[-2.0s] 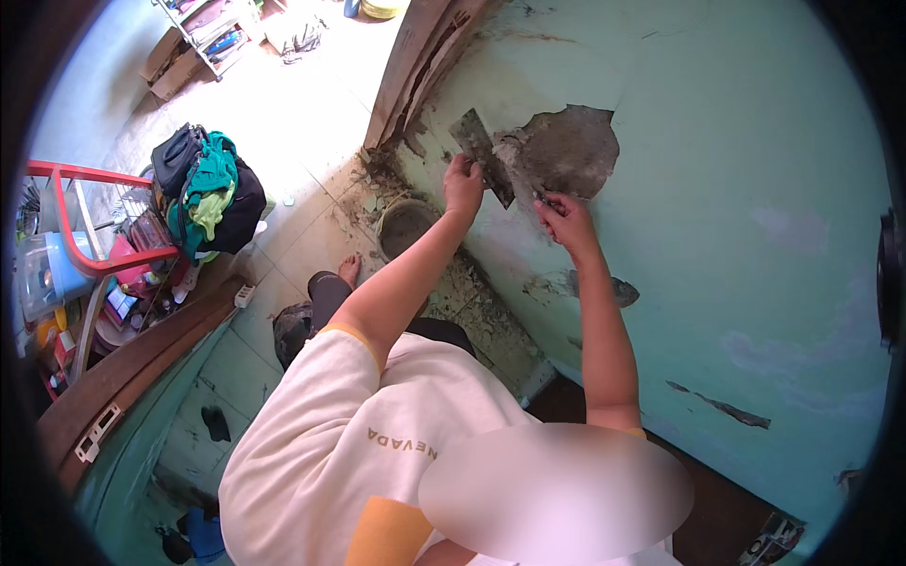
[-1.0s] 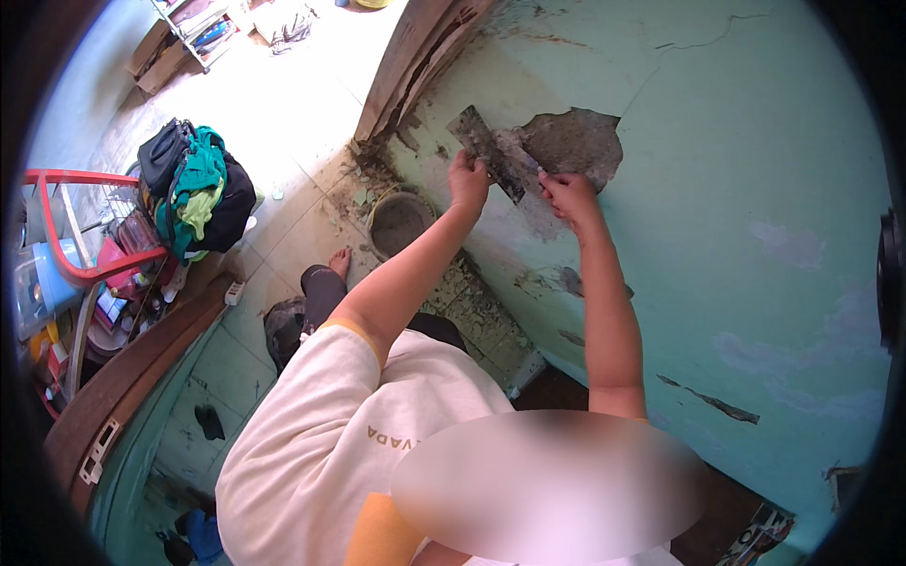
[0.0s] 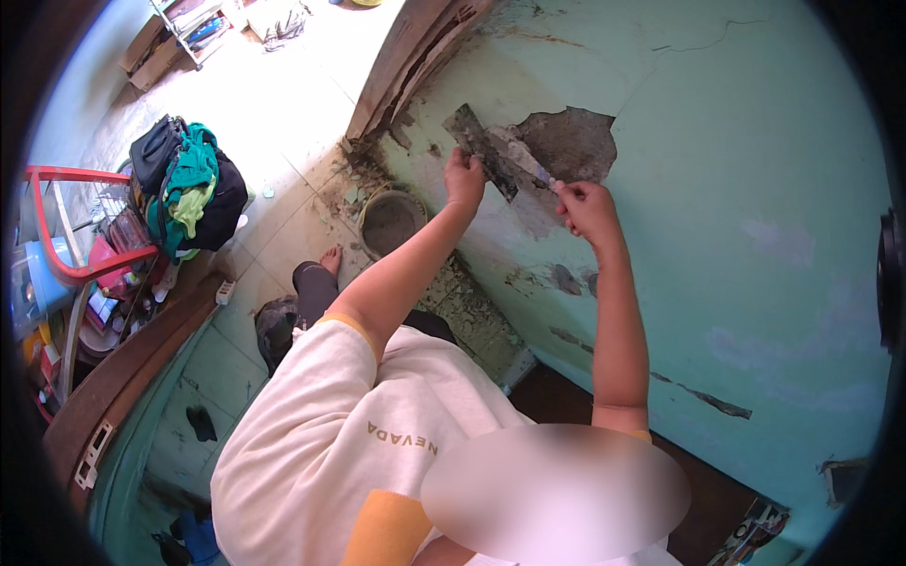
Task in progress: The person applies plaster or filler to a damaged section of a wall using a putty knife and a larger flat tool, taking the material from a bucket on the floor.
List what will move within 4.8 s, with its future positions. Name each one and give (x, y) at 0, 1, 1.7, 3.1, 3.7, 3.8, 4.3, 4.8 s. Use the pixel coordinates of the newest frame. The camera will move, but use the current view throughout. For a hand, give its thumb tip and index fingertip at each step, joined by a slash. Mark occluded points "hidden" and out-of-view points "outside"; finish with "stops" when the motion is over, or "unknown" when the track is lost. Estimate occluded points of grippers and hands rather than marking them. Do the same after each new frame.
narrow putty knife: (538, 171) (540, 167) (540, 163) (493, 160) (519, 169) (526, 172) (551, 178) (547, 182)
right hand: (558, 182)/(561, 202) (558, 184)/(558, 194) (554, 170)/(562, 181) (499, 178)/(504, 180) (525, 189)/(528, 191) (535, 190)/(536, 191) (563, 206)/(560, 208) (561, 201)/(558, 203)

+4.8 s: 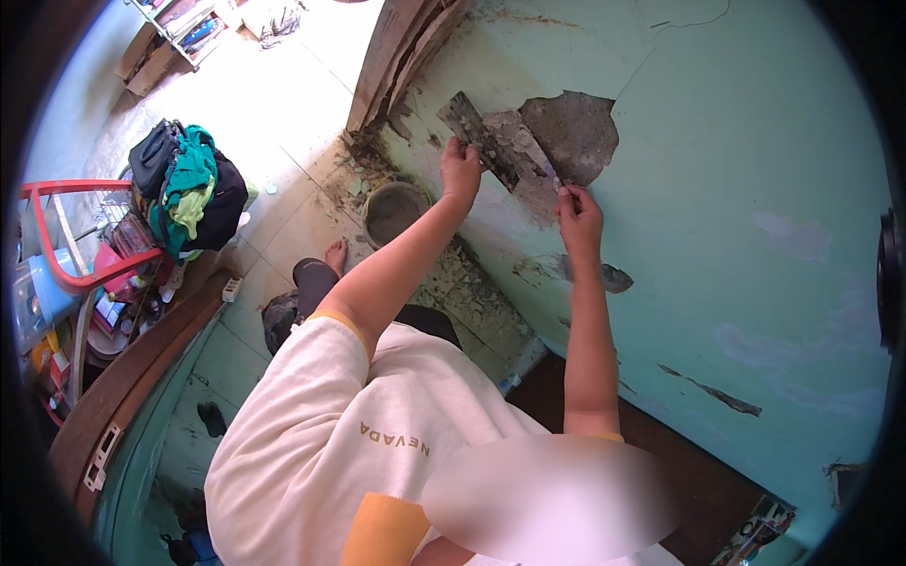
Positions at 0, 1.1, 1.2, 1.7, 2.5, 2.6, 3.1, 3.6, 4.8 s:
narrow putty knife: (548, 170) (540, 180) (535, 176) (510, 161) (515, 154) (523, 151) (494, 150) (529, 178) (534, 176)
right hand: (563, 189)/(561, 191) (560, 202)/(559, 203) (553, 198)/(553, 198) (522, 185)/(526, 183) (531, 174)/(538, 173) (536, 170)/(541, 171) (498, 173)/(505, 168) (536, 201)/(541, 199) (548, 200)/(551, 200)

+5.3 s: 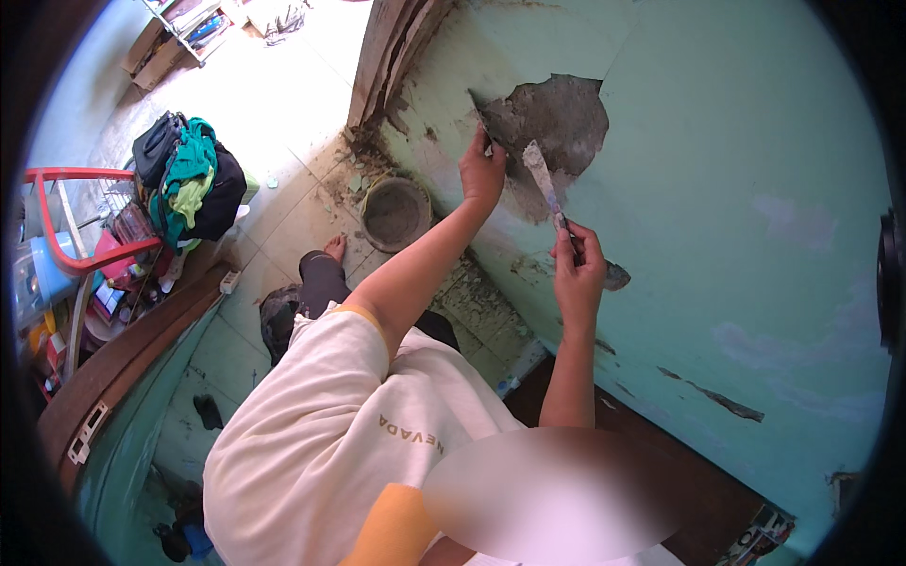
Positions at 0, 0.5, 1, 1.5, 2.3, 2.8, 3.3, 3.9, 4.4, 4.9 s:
rectangular metal trowel: (486, 125) (500, 127) (513, 128) (494, 139) (505, 128) (522, 130) (491, 167) (502, 178) (513, 175) (504, 183)
narrow putty knife: (551, 198) (569, 214) (580, 223) (586, 220) (569, 215) (576, 219) (558, 227) (532, 213) (545, 178) (554, 199)
left hand: (499, 146)/(480, 122) (511, 159)/(499, 129) (523, 164)/(511, 136) (505, 174)/(487, 147) (519, 165)/(509, 136) (523, 171)/(514, 142) (477, 164)/(475, 153) (490, 175)/(491, 163) (505, 174)/(506, 166) (496, 185)/(497, 171)
right hand: (562, 233)/(562, 228) (582, 247)/(578, 242) (595, 255)/(592, 249) (602, 253)/(598, 247) (588, 246)/(585, 241) (592, 251)/(589, 245) (566, 251)/(571, 238) (535, 242)/(542, 228) (554, 213)/(556, 204) (563, 223)/(561, 216)

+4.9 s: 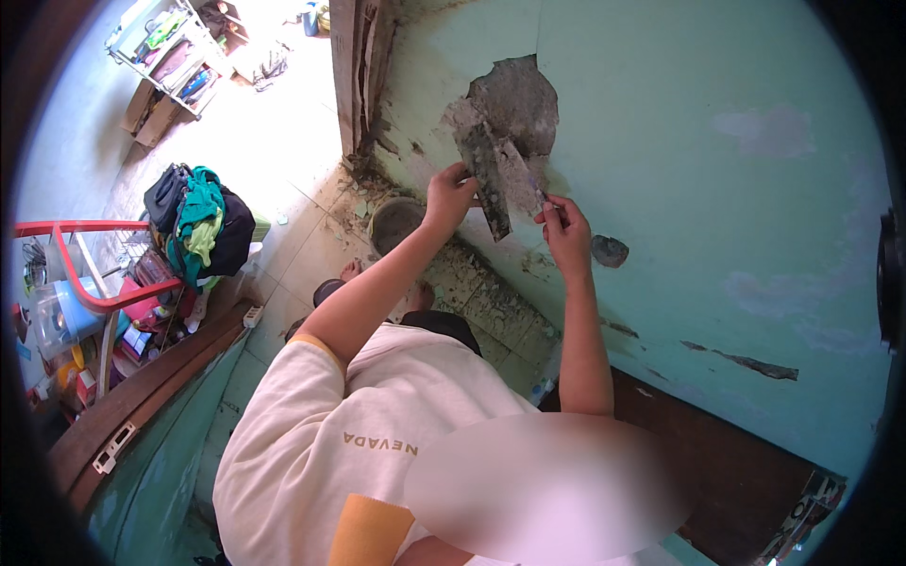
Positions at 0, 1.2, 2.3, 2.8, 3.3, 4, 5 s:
rectangular metal trowel: (484, 178) (444, 183) (383, 198) (371, 205) stops
narrow putty knife: (534, 184) (499, 165) (501, 148) (483, 143) (471, 146) (483, 148) (474, 165)
left hand: (475, 181)/(476, 169) (437, 183)/(438, 172) (372, 202)/(376, 191) (361, 208)/(364, 197) stops
right hand: (547, 205)/(544, 199) (515, 176)/(516, 175) (519, 163)/(524, 163) (499, 155)/(505, 154) (482, 158)/(489, 158) (499, 162)/(505, 162) (486, 175)/(491, 175)

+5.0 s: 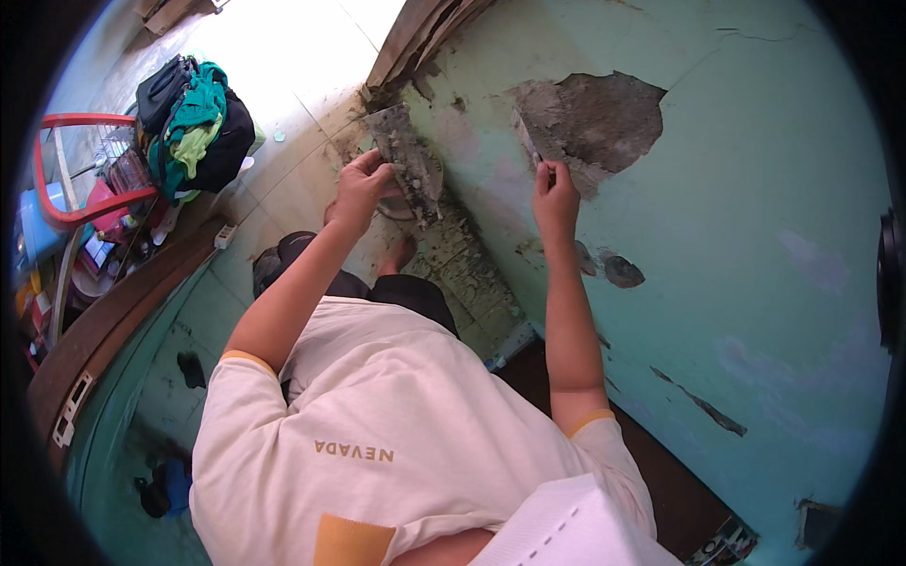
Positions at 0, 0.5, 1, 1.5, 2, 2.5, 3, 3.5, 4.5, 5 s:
rectangular metal trowel: (405, 163) (401, 164) (359, 145) (339, 125) (354, 121) (374, 133) (393, 168) (407, 172) (428, 170) (445, 163)
narrow putty knife: (532, 150) (531, 148) (540, 131) (528, 129) (520, 133) (542, 153) (542, 169) (549, 178) (583, 234) (532, 243)
left hand: (394, 162)/(398, 152) (390, 165)/(395, 155) (346, 151)/(352, 140) (326, 128)/(333, 122) (339, 124)/(345, 120) (359, 134)/(367, 126) (377, 171)/(381, 162) (393, 172)/(398, 162) (412, 166)/(410, 149) (422, 154)/(429, 142)
right hand: (542, 165)/(545, 166) (541, 172)/(544, 168) (547, 155)/(548, 155) (530, 150)/(537, 153) (520, 151)/(526, 152) (545, 177)/(550, 174) (544, 194)/(548, 192) (552, 201)/(555, 199) (596, 260)/(590, 255) (551, 276)/(541, 272)

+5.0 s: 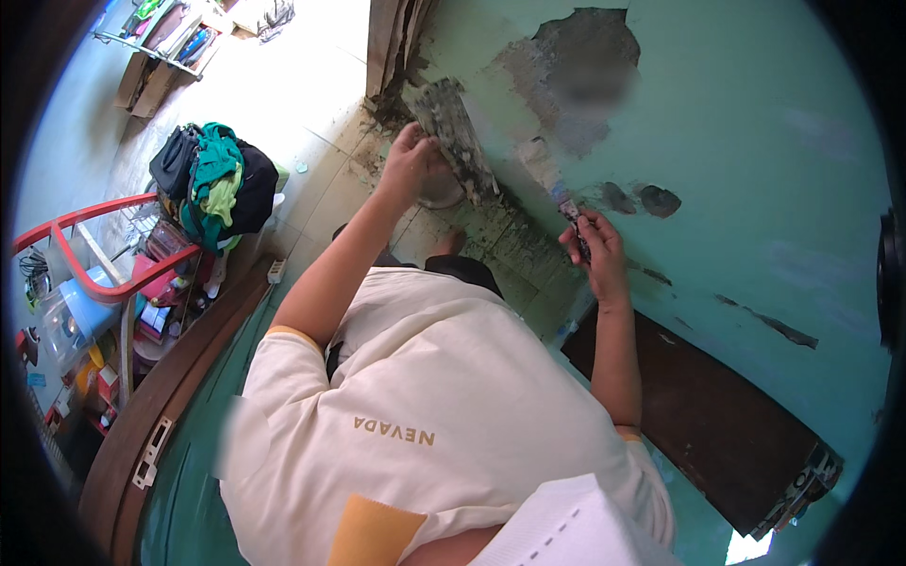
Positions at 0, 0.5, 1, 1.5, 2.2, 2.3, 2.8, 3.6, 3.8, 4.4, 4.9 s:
rectangular metal trowel: (456, 141) (381, 186) (405, 216) (401, 218) (402, 211) (401, 211) (406, 190) (491, 131) (494, 131) (531, 110) (533, 108)
narrow putty knife: (558, 191) (501, 219) (459, 186) (441, 188) (433, 185) (434, 185) (489, 184) (558, 191) (555, 180) (583, 131) (602, 134)
left hand: (432, 139)/(435, 128) (370, 193)/(367, 186) (400, 222)/(395, 219) (398, 226)/(395, 222) (398, 219)/(394, 214) (397, 217)/(392, 214) (395, 201)/(385, 195) (487, 143)/(478, 134) (489, 139)/(480, 131) (527, 117)/(511, 106) (528, 113)/(520, 106)
right hand: (584, 218)/(575, 217) (513, 227)/(513, 227) (465, 189)/(468, 186) (445, 188)/(450, 188) (439, 184)/(440, 181) (444, 185)/(445, 182) (500, 198)/(502, 187) (570, 214)/(572, 195) (575, 195)/(572, 184) (592, 155)/(585, 157) (607, 152)/(599, 161)

